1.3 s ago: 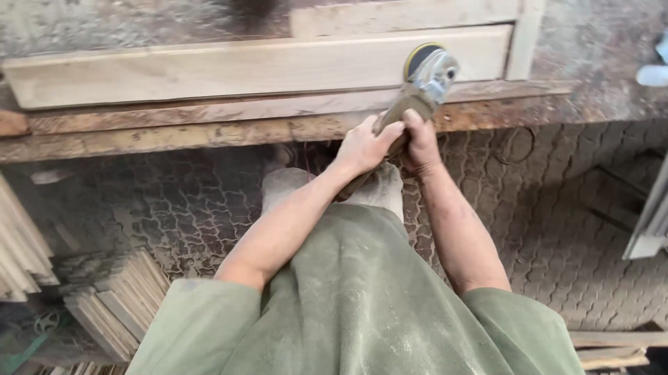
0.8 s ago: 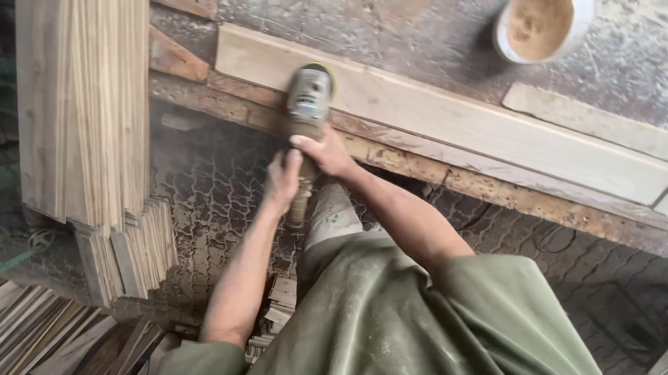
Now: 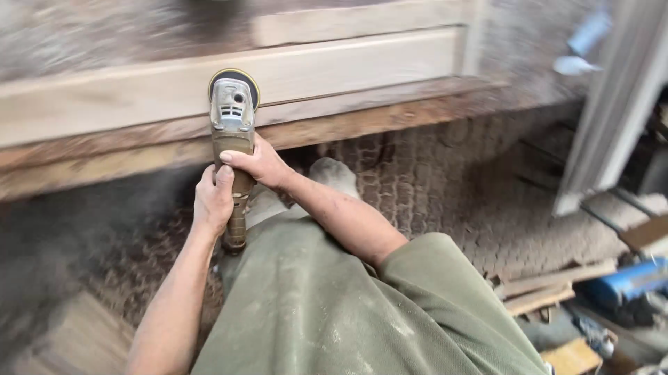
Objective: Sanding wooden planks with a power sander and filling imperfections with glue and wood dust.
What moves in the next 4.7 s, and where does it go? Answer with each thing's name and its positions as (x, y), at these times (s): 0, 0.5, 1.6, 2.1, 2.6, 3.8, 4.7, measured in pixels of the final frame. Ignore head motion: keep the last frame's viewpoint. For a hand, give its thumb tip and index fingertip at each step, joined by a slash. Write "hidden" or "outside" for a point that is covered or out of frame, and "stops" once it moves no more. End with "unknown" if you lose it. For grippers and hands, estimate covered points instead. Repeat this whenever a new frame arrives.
power sander with yellow disc: (233, 141) (428, 105) (40, 189) outside (222, 153) (145, 260) (115, 184)
long pale wooden plank: (200, 90) (200, 90) (200, 90) (200, 90) (200, 90) (187, 90) (206, 106)
left hand: (234, 166)/(230, 166) (431, 122)/(407, 115) (62, 220)/(77, 213) outside (229, 186)/(221, 182) (176, 264)/(146, 260) (150, 196)/(117, 194)
right hand: (223, 158)/(226, 139) (436, 106)/(419, 104) (7, 220)/(14, 209) outside (213, 175)/(211, 166) (243, 110)/(244, 97) (255, 105)/(260, 97)

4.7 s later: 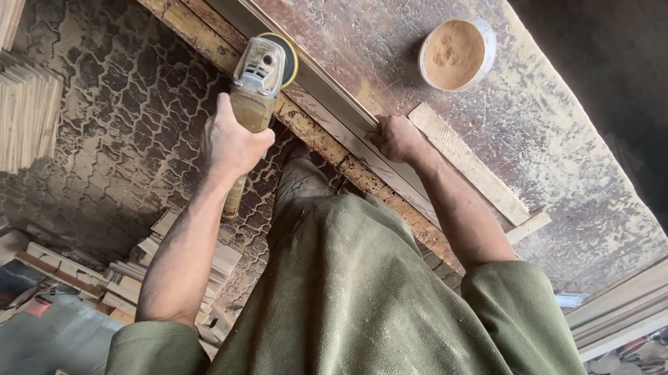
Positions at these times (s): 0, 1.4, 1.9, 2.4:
power sander with yellow disc: (254, 104) (268, 115) (259, 106) (234, 159)
long pale wooden plank: (334, 102) (336, 104) (336, 102) (361, 106)
left hand: (265, 134)/(245, 109) (267, 146)/(254, 115) (265, 141)/(250, 108) (261, 192)/(235, 160)
right hand: (367, 141)/(373, 139) (367, 141)/(375, 138) (367, 141)/(374, 135) (340, 151)/(344, 138)

